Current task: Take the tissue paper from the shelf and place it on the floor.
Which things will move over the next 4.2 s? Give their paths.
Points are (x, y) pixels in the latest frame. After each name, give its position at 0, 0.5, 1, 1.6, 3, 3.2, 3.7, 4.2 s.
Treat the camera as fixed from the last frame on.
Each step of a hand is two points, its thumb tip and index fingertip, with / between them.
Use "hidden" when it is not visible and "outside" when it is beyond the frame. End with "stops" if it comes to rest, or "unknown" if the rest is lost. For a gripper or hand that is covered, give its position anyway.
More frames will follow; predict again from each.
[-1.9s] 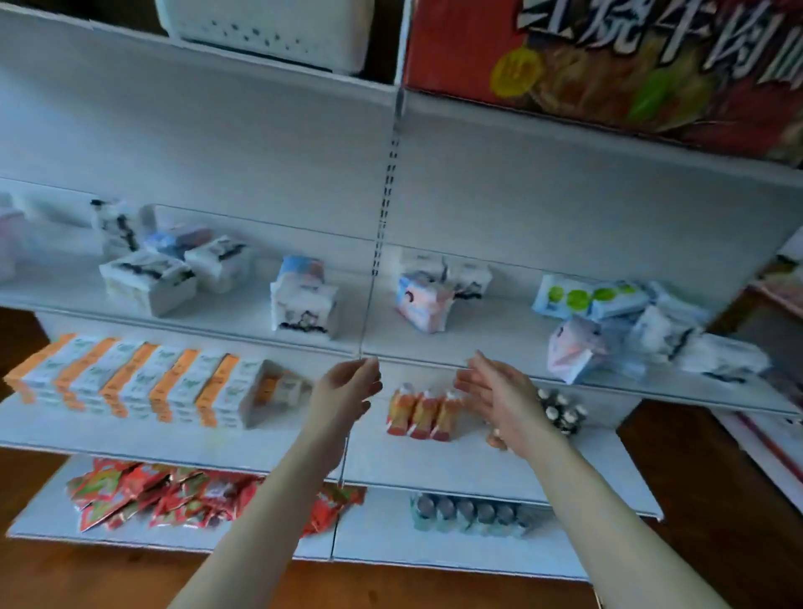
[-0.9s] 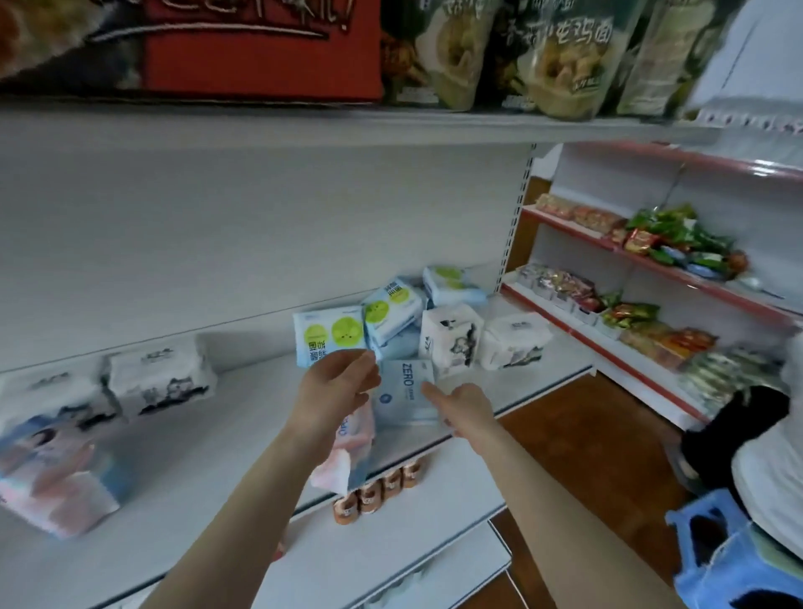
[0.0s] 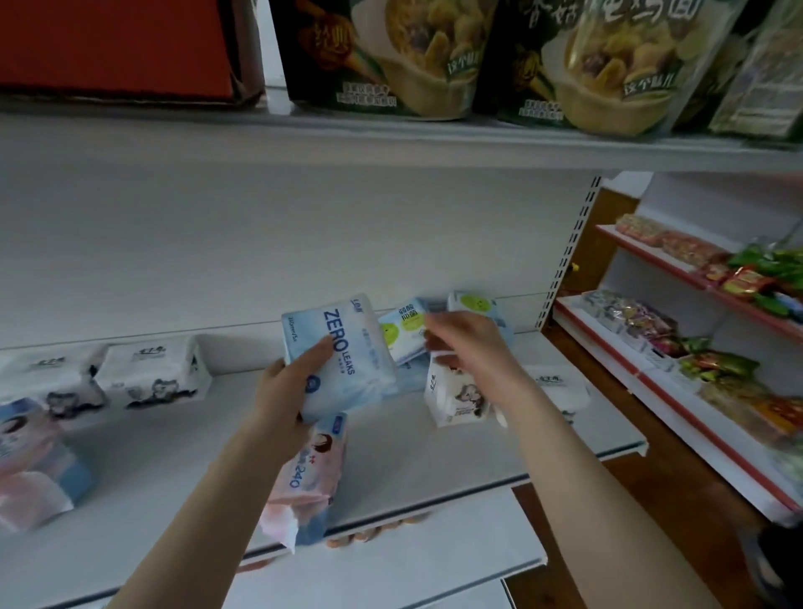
light blue ZERO tissue pack: (339, 355) (386, 327) (367, 356) (294, 394) (262, 399) (220, 409) (189, 436) (219, 422)
blue tissue pack with green circles: (477, 309) (480, 314) (368, 295) (293, 336) (255, 375) (209, 388) (168, 423) (190, 414)
blue tissue pack with green circles: (404, 330) (404, 330) (404, 330) (392, 336) (252, 311) (205, 319) (168, 349) (194, 353)
blue tissue pack with green circles: (320, 360) (320, 360) (320, 360) (320, 360) (320, 360) (320, 360) (286, 372) (294, 284)
left hand: (333, 343)/(337, 348) (381, 314)/(377, 315) (357, 285)/(369, 287) (294, 330)/(293, 331) (233, 320)/(238, 314) (162, 334)/(199, 318) (111, 382)/(147, 351) (150, 367)/(187, 353)
right hand: (425, 319)/(422, 330) (492, 306)/(501, 318) (397, 279)/(405, 280) (401, 333)/(420, 320) (281, 301)/(299, 287) (268, 287)/(269, 294) (291, 387)/(300, 380) (313, 291)/(322, 299)

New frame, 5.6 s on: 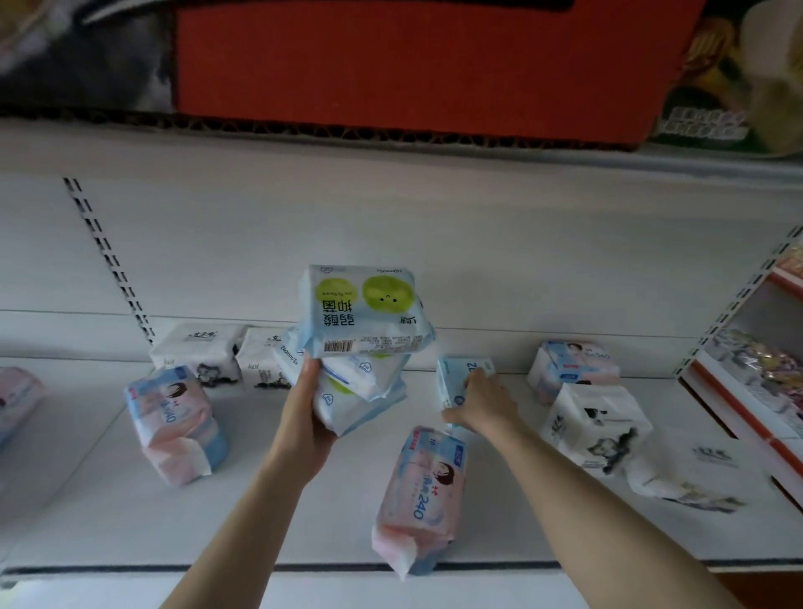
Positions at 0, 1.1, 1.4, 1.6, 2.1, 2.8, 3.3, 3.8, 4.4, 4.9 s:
light blue ZERO tissue pack: (368, 412) outside hidden hidden hidden outside outside outside hidden hidden
blue tissue pack with green circles: (341, 402) outside hidden hidden hidden outside hidden hidden hidden hidden
blue tissue pack with green circles: (364, 372) (8, 607) hidden hidden hidden outside outside outside outside hidden
blue tissue pack with green circles: (364, 309) outside hidden hidden hidden outside hidden hidden hidden hidden
light blue ZERO tissue pack: (464, 387) (66, 475) hidden hidden hidden outside outside outside hidden hidden
left hand: (316, 355)/(347, 344) outside unknown
right hand: (440, 414)/(473, 381) (89, 480)/(87, 415) unknown

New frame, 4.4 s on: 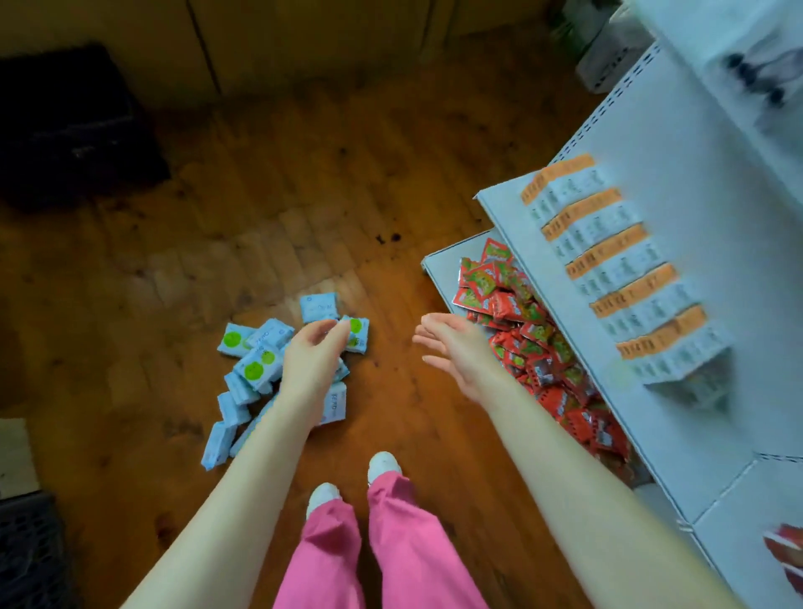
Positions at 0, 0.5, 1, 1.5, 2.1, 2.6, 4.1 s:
white tissue pack with cat print: (793, 57) (793, 57) (793, 57) outside outside outside outside
left hand: (346, 320)/(343, 320) (702, 165)/(690, 171) outside/(786, 22) outside outside outside outside
right hand: (421, 319)/(420, 317) outside outside outside outside outside outside

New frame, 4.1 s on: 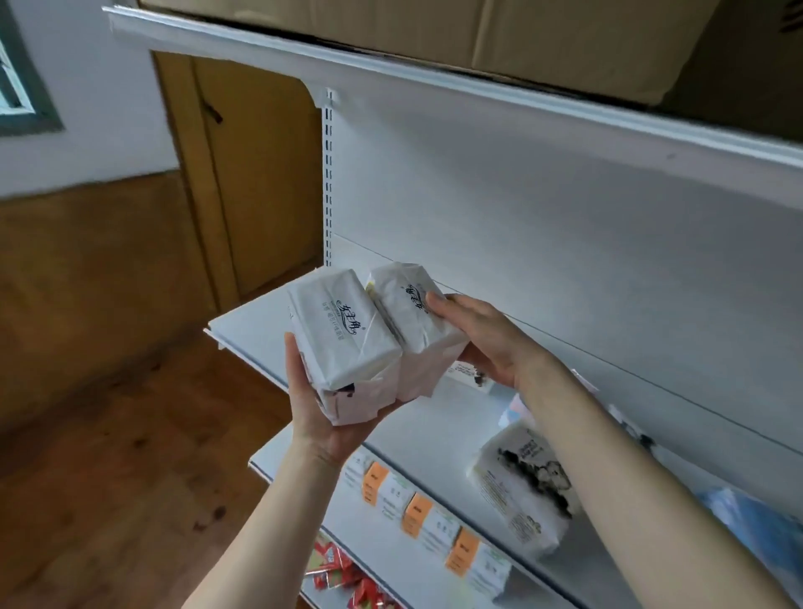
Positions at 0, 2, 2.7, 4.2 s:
white tissue pack with cat print: (341, 342) outside outside outside
white tissue pack with cat print: (417, 320) outside hidden hidden
white tissue pack with cat print: (524, 483) hidden hidden (541, 451)
left hand: (302, 333)/(364, 307) outside outside (574, 441)/(540, 421)
right hand: (423, 296)/(417, 310) outside outside (556, 491)/(559, 444)

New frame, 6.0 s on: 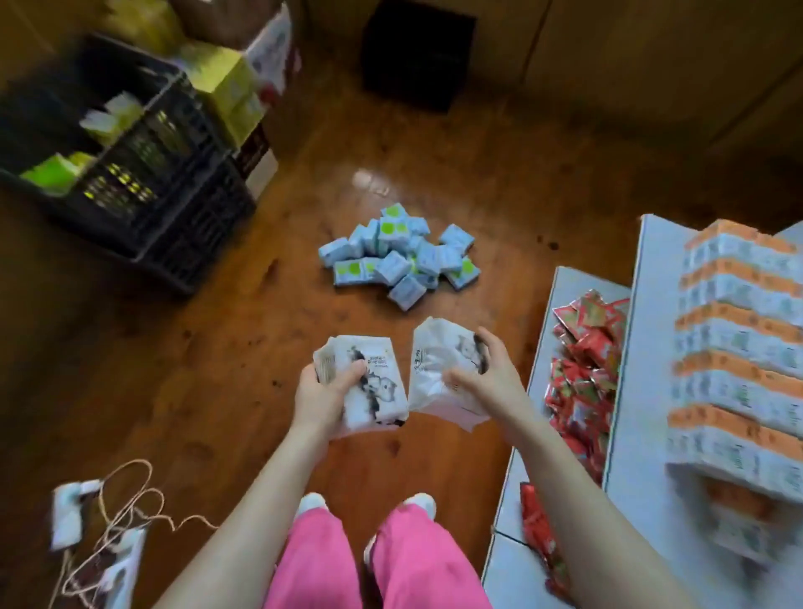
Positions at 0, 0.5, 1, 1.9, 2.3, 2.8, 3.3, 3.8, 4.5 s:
white tissue pack with cat print: (363, 383) (299, 460) (305, 412) stops
white tissue pack with cat print: (447, 372) (351, 462) (360, 419) (388, 424) stops
left hand: (365, 366)/(358, 360) (303, 447)/(296, 449) (322, 421)/(315, 422) (572, 334)/(566, 329) outside outside outside outside outside
right hand: (442, 376)/(469, 329) (336, 448)/(352, 449) (339, 421)/(351, 427) (613, 354)/(611, 355) outside outside outside outside outside

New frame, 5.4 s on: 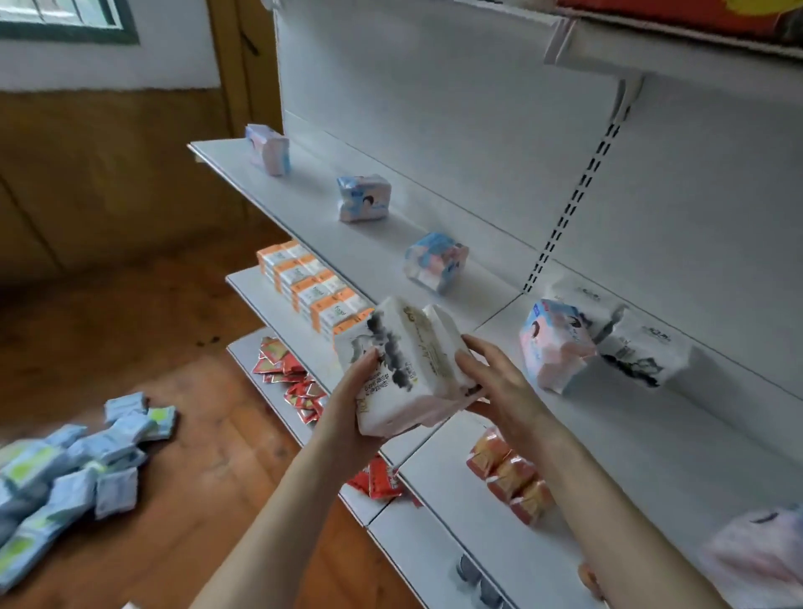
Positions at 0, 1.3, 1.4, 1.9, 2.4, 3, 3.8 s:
white tissue pack with cat print: (391, 368) outside outside outside outside hidden hidden
white tissue pack with cat print: (449, 352) outside outside outside outside hidden hidden
left hand: (398, 350)/(417, 354) outside outside outside (258, 447)/(261, 448) (502, 307)/(505, 309) (585, 295)/(588, 297)
right hand: (455, 354)/(453, 337) outside outside outside (313, 430)/(312, 432) (603, 321)/(607, 321) (624, 365)/(664, 349)

